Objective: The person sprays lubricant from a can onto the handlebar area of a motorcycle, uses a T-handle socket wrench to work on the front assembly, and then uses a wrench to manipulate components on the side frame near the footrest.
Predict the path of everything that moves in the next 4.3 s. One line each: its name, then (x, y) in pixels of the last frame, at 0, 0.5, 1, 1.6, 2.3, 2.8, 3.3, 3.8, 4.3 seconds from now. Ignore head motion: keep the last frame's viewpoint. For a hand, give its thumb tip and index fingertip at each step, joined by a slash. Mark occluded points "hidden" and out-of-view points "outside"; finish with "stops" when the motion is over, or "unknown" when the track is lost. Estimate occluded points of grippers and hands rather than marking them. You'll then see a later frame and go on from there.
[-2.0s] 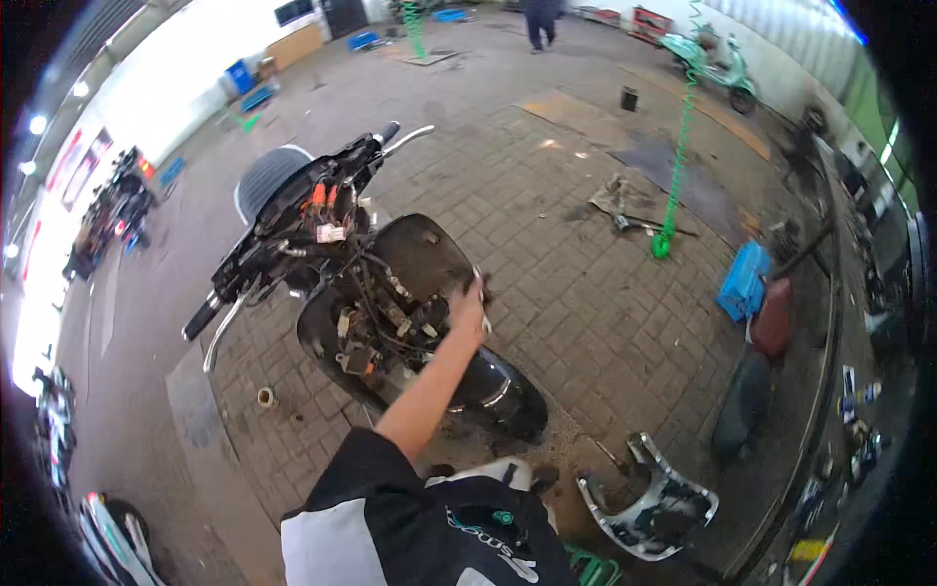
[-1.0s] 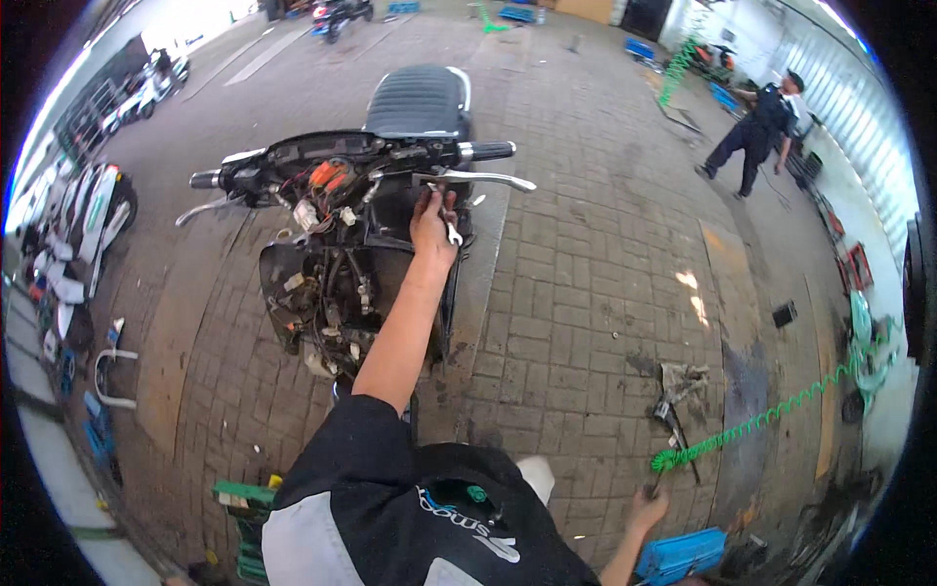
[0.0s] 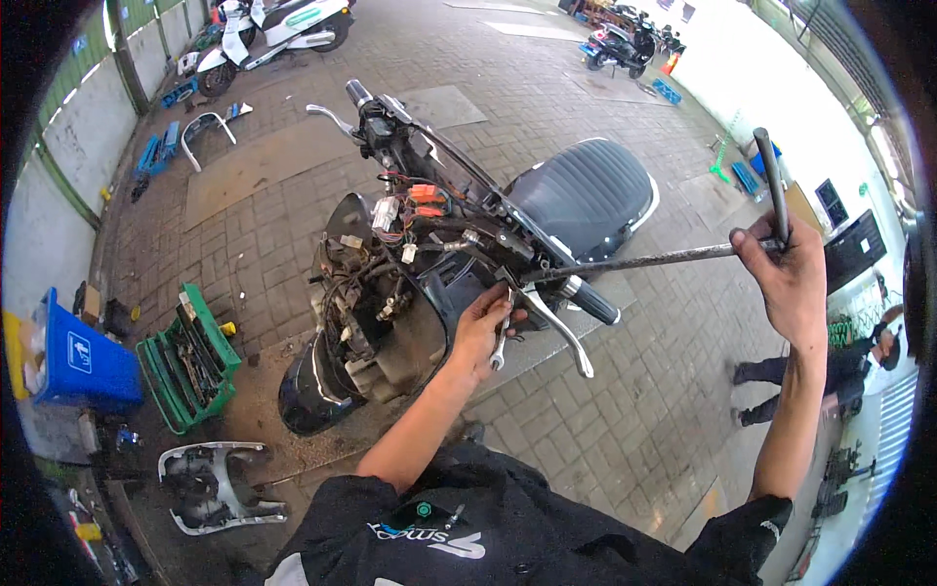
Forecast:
T-handle socket wrench: (681, 256) (671, 239) (674, 247) (676, 237) (657, 210) (660, 198) (655, 204) (650, 193) (650, 194)
right hand: (740, 236)/(757, 246) (736, 199)/(758, 217) (742, 206)/(756, 222) (735, 202)/(753, 220) (709, 155)/(740, 151) (701, 160)/(726, 146) (709, 160)/(729, 138) (701, 140)/(716, 125) (674, 123)/(706, 128)

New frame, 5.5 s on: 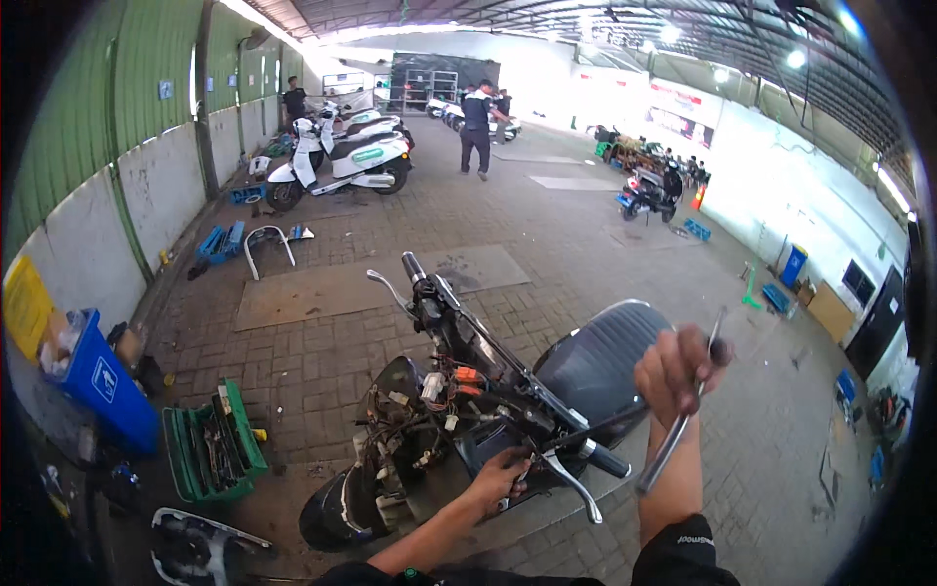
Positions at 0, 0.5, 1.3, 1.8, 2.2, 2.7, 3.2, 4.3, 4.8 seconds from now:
T-handle socket wrench: (637, 406) (609, 383) (611, 367) (616, 368) (625, 379) (626, 388) (628, 384) (626, 389) (628, 393)
right hand: (734, 340)/(705, 358) (692, 279)/(671, 273) (711, 305)/(664, 283) (676, 253)/(646, 277) (716, 348)/(681, 316) (691, 303)/(679, 331) (735, 349)/(696, 320) (701, 304)/(681, 325) (734, 329)/(685, 335)

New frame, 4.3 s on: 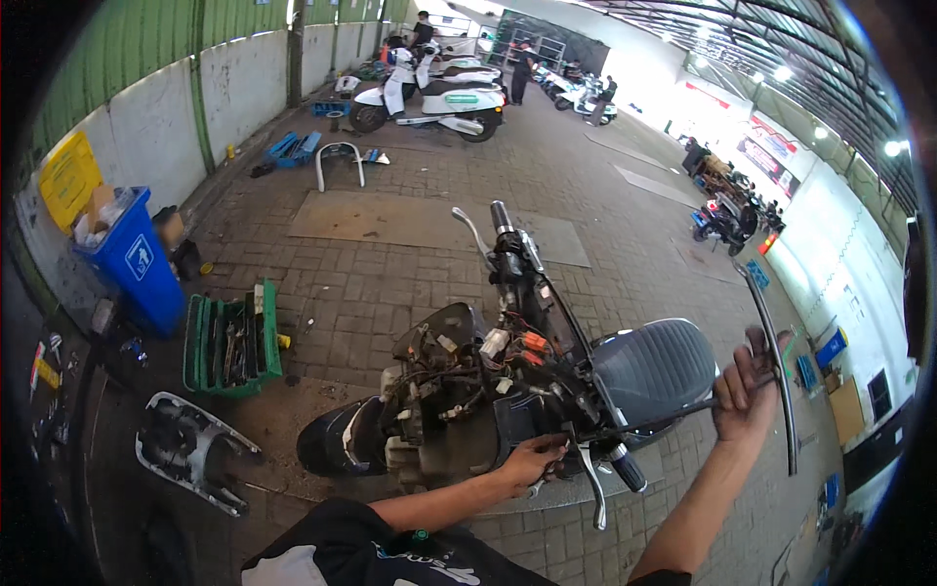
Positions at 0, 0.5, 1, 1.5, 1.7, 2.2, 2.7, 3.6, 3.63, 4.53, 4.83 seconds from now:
T-handle socket wrench: (691, 409) (692, 413) (708, 401) (697, 401) (698, 398) (691, 402) (692, 406) stops
right hand: (781, 352)/(760, 365) (798, 387)/(758, 376) (794, 415)/(776, 370) (790, 367)/(759, 340) (797, 414)/(774, 353) (783, 355)/(758, 343) (779, 347)/(755, 363) (801, 396)/(784, 355) (805, 401)/(784, 355) (806, 397)/(784, 354) (801, 347)/(776, 380)

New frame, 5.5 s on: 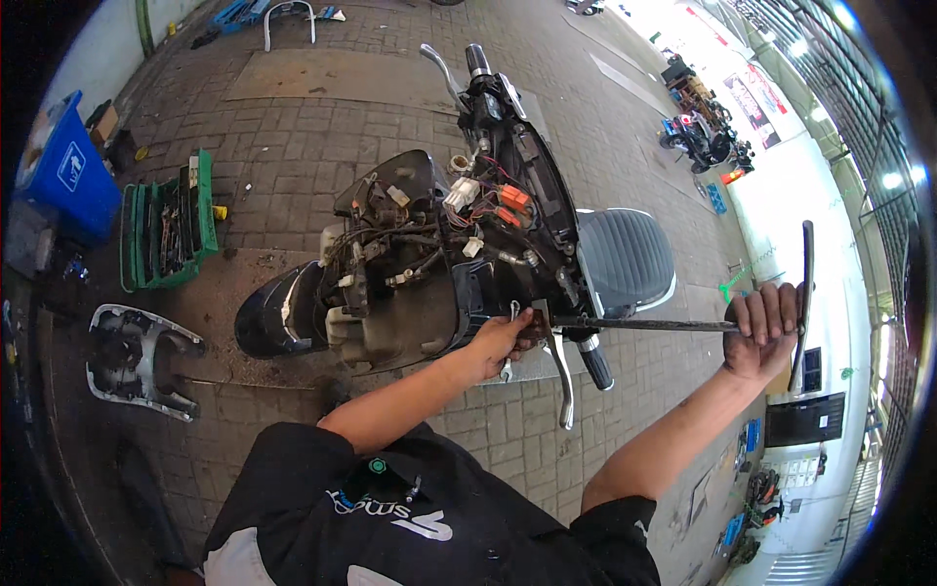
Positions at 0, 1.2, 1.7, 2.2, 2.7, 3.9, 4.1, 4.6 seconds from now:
T-handle socket wrench: (695, 327) (697, 315) (706, 312) (702, 305) (705, 318) (748, 330) (780, 371) (639, 353)
small silver spanner: (511, 343) (504, 350) (508, 353) (500, 352) (502, 351) (499, 350) (498, 363) (507, 383)
left hand: (532, 311)/(537, 326) (524, 316)/(531, 326) (523, 318)/(532, 328) (518, 318)/(524, 330) (521, 318)/(525, 329) (518, 316)/(522, 327) (517, 330)/(524, 339) (528, 358)/(523, 370)
right hand: (812, 295)/(790, 325) (819, 341)/(797, 299) (810, 327)/(796, 290) (795, 279)/(770, 251) (810, 290)/(783, 275) (867, 316)/(849, 334) (882, 419)/(858, 372) (577, 347)/(571, 319)

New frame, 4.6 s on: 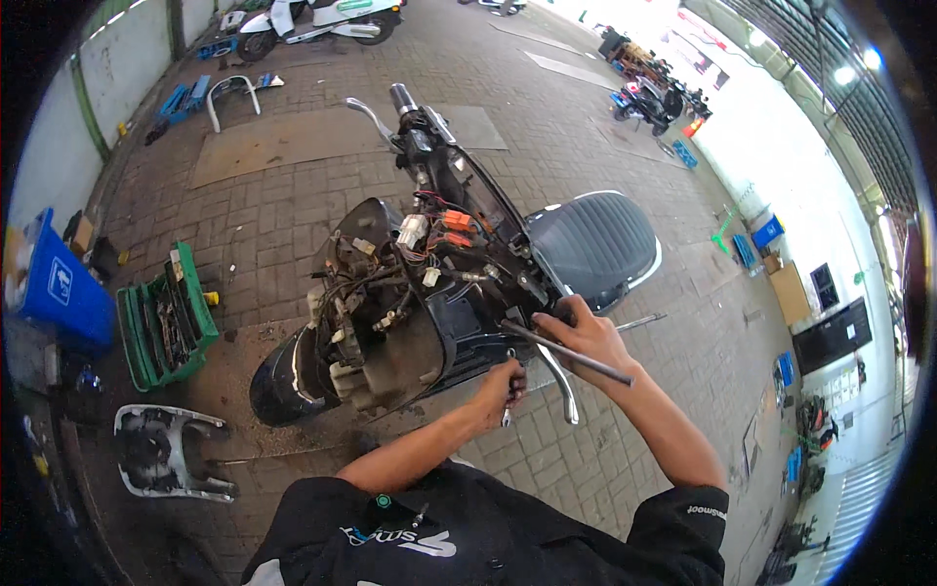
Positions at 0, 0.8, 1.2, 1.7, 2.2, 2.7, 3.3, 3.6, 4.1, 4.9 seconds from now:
T-handle socket wrench: (612, 331) (636, 317) (648, 450) (575, 431) (530, 411) (531, 403) (536, 427) stops
small silver spanner: (508, 393) hidden hidden hidden (424, 370) (433, 375) (444, 381) (450, 385) stops
silver brake lever: (561, 379) (550, 374) (528, 421) (472, 407) (450, 366) (442, 359) (433, 364) (439, 371) (453, 406) (460, 431)
roll of black tape: hidden hidden hidden hidden hidden hidden hidden hidden (468, 380) (481, 412)
left hand: (520, 365)/(518, 377) (556, 365)/(555, 380) (533, 417)/(523, 433) (468, 419)/(456, 418) (440, 375)/(437, 368) (432, 367)/(430, 362) (435, 365)/(422, 355) (437, 367)/(428, 364) (454, 400)/(444, 393) (465, 419)/(456, 421)
right hand: (555, 342)/(542, 318) (620, 311)/(618, 295) (637, 430)/(640, 425) (555, 436)/(556, 433) (522, 415)/(527, 407) (515, 391)/(518, 381) (460, 339)/(462, 329) (430, 300)/(435, 289) (476, 384)/(474, 382) (489, 415)/(490, 405)

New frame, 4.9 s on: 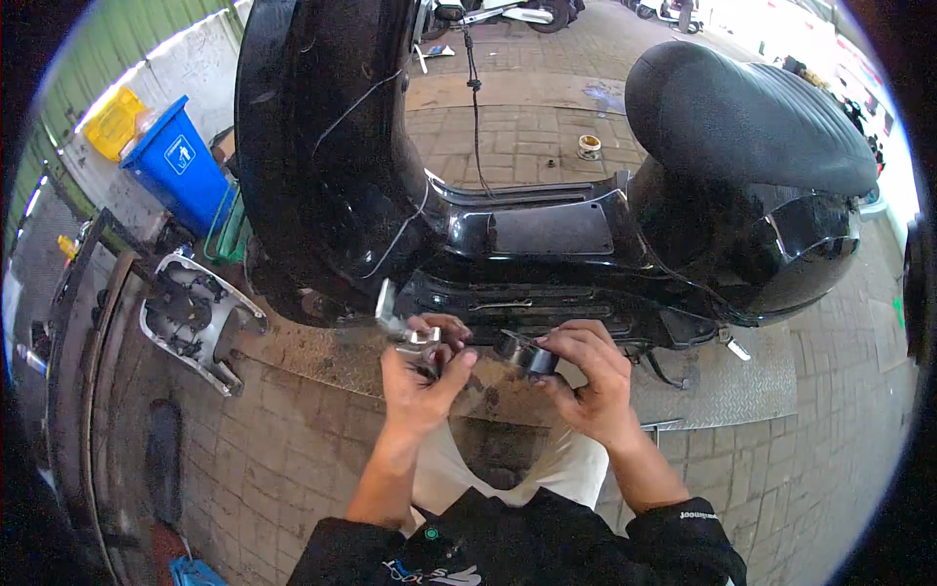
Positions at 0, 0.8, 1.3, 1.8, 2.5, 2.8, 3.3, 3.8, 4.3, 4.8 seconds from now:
silver brake lever: (413, 344) (527, 353) (509, 326) (522, 345) (467, 310) (461, 316) (484, 352) (496, 362) (498, 344) (501, 349)
roll of black tape: (526, 353) (535, 378) (542, 376) (534, 386) (521, 366) (559, 348) (582, 334) (555, 305) (544, 313) (547, 323)
left hand: (472, 351)/(447, 341) (513, 370)/(515, 338) (518, 364)/(507, 329) (506, 376)/(502, 344) (484, 341)/(489, 325) (479, 333)/(476, 324) (473, 338)/(491, 353) (489, 329)/(510, 366) (506, 341)/(505, 364) (509, 348)/(505, 363)
right hand: (547, 378)/(551, 339) (565, 376)/(554, 343) (571, 378)/(559, 343) (560, 392)/(555, 358) (533, 378)/(522, 334) (545, 382)/(556, 314) (601, 333)/(581, 310) (571, 320)/(549, 288) (556, 328)/(538, 288) (557, 336)/(538, 298)

